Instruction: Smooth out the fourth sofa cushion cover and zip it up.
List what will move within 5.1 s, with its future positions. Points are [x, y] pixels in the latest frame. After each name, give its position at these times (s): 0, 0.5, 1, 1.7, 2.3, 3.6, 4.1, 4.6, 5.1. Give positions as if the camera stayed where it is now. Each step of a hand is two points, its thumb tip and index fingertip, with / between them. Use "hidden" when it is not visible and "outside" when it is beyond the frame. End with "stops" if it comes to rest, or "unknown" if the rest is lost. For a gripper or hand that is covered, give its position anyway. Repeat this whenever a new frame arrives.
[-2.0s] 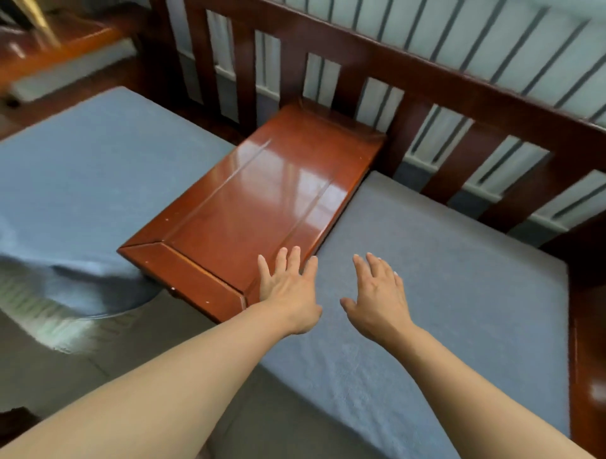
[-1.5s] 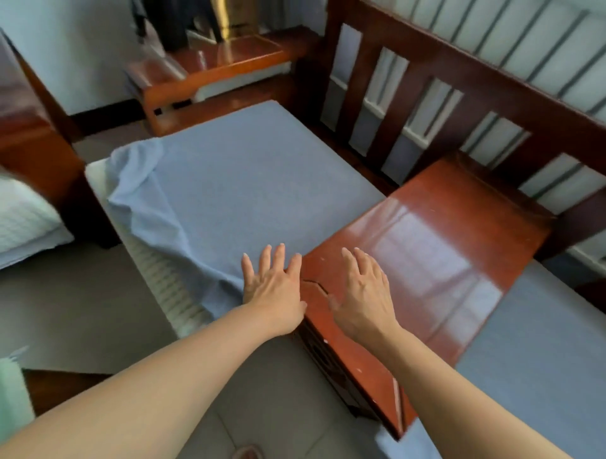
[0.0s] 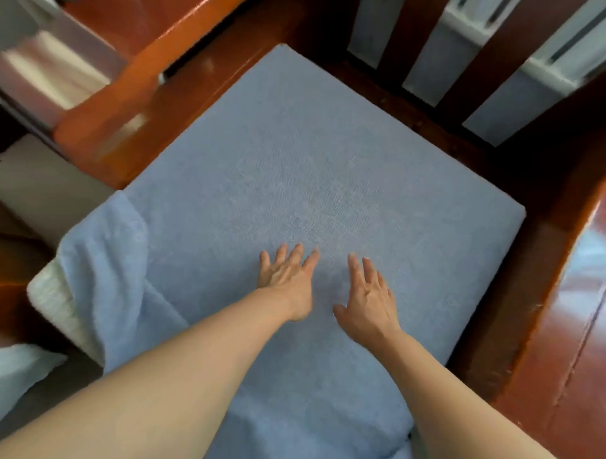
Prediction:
sofa cushion with blue-gray zippered cover: [279, 241] [279, 241] [279, 241] [279, 241] [279, 241] [300, 278] [307, 270] [278, 256] [283, 259]
left hand: [302, 296]/[314, 243] [264, 303]/[303, 262] [276, 296]/[306, 265] [260, 316]/[301, 277] outside outside outside [162, 415]/[164, 410] [140, 399]/[149, 397]
right hand: [333, 300]/[354, 250] [307, 328]/[326, 272] [304, 324]/[328, 272] [290, 351]/[316, 315] outside outside outside outside [192, 443]/[194, 433]

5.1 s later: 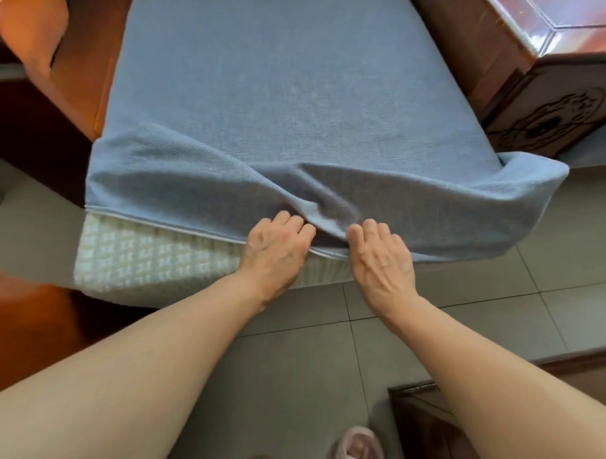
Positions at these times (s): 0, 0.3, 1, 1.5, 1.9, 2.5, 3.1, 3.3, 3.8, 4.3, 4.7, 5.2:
sofa cushion with blue-gray zippered cover: [289, 118] [295, 135] [293, 137] [296, 139] [294, 122] [283, 21] outside outside outside outside outside outside
left hand: [292, 239]/[296, 248] [291, 275]/[295, 283] [293, 286]/[317, 269] [290, 282]/[313, 263] [289, 236]/[317, 203] outside outside outside outside outside outside outside
right hand: [366, 240]/[359, 238] [362, 278]/[355, 280] [348, 290]/[349, 287] [370, 260]/[342, 253] [405, 230]/[360, 232] outside unknown

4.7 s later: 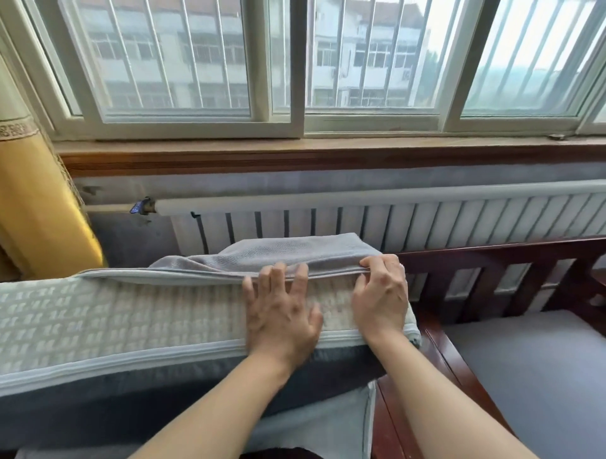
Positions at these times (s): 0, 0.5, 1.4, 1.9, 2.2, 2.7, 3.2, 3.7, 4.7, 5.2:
sofa cushion with blue-gray zippered cover: [194, 355] [236, 337] [176, 346] [134, 349] [118, 352] [117, 348] [104, 337] [50, 341] [111, 363] [138, 362]
left hand: [316, 305]/[298, 273] [361, 292]/[345, 255] [146, 261]/[153, 256] [46, 256]/[46, 255] [28, 261]/[52, 269] [37, 288]/[44, 298] [20, 265]/outside outside [4, 371]/outside [155, 332]/[186, 278]
right hand: [366, 276]/[361, 265] [406, 300]/[399, 285] [235, 289]/[231, 273] [83, 297]/[111, 267] [45, 296]/[86, 261] [34, 290]/[79, 261] [36, 280]/[72, 256] [55, 274]/[58, 271] [100, 350]/[74, 336] [271, 329]/[261, 338]

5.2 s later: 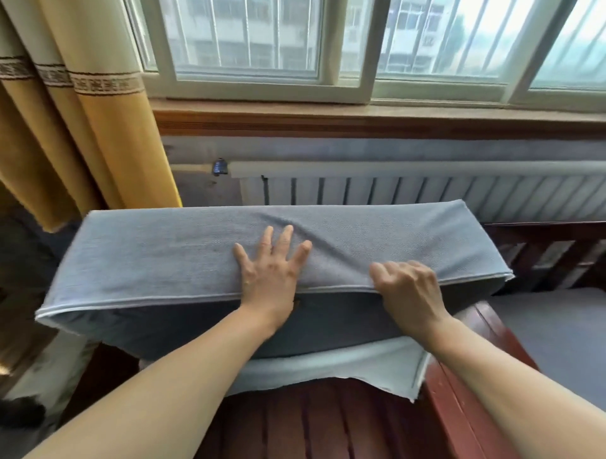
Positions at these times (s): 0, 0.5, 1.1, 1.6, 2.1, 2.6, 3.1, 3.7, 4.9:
sofa cushion with blue-gray zippered cover: [275, 303] [305, 296] [348, 298] [340, 300] [333, 295] [362, 312] [370, 304] [403, 302] [360, 286]
left hand: [281, 279]/[307, 233] [428, 282]/[441, 238] [444, 279]/[465, 254] [422, 323]/[430, 311] [407, 330]/[428, 314] [480, 346]/[462, 328] [484, 356]/[495, 346] [500, 292]/[516, 283] [511, 275]/[502, 275]
right hand: [398, 279]/[385, 287] [508, 269]/[521, 265] [504, 275]/[510, 281] [454, 321]/[458, 317] [423, 354]/[420, 352] [470, 333]/[445, 336] [467, 314]/[453, 312] [475, 317]/[476, 322] [433, 318]/[439, 323]

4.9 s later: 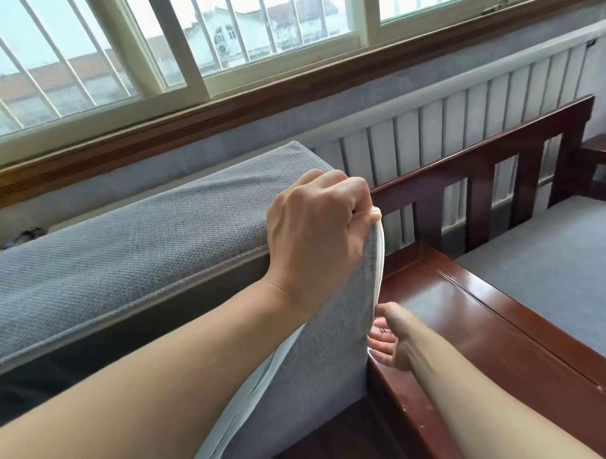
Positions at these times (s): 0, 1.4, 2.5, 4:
sofa cushion with blue-gray zippered cover: [189, 326] [169, 330] [155, 332] outside
left hand: [377, 210]/[363, 215] [378, 215]/[358, 218] [350, 227]/[337, 224] outside
right hand: [365, 318]/[372, 323] [361, 225]/[383, 231] [378, 207]/[382, 203] [170, 296]/[130, 327]

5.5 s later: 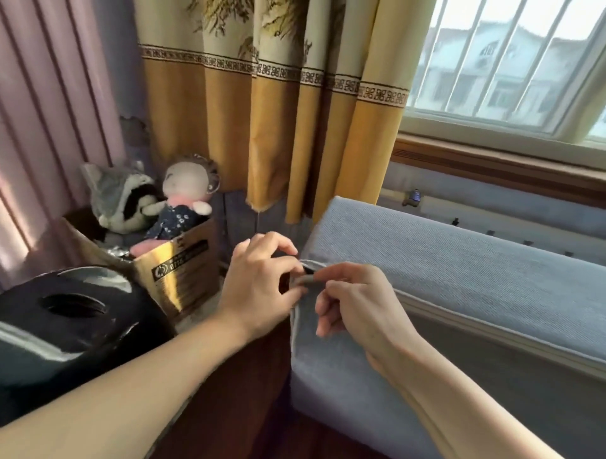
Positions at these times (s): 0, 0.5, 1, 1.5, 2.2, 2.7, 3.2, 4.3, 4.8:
sofa cushion with blue-gray zippered cover: [454, 331] [406, 338] [411, 328] [409, 329] [385, 339] [377, 321] [378, 321] [516, 374] outside
left hand: [305, 285]/[299, 278] [282, 293]/[302, 280] [303, 273]/[305, 276] [298, 297]/[295, 306] [296, 333]/[295, 339] [295, 348]/[296, 349] [287, 350]/[292, 338] [493, 373]/[555, 305] outside
right hand: [335, 287]/[311, 280] [312, 274]/[295, 277] [323, 290]/[318, 273] [325, 283]/[320, 273] [305, 354]/[282, 311] [303, 360]/[286, 319] [300, 358]/[284, 316] [563, 401]/outside outside

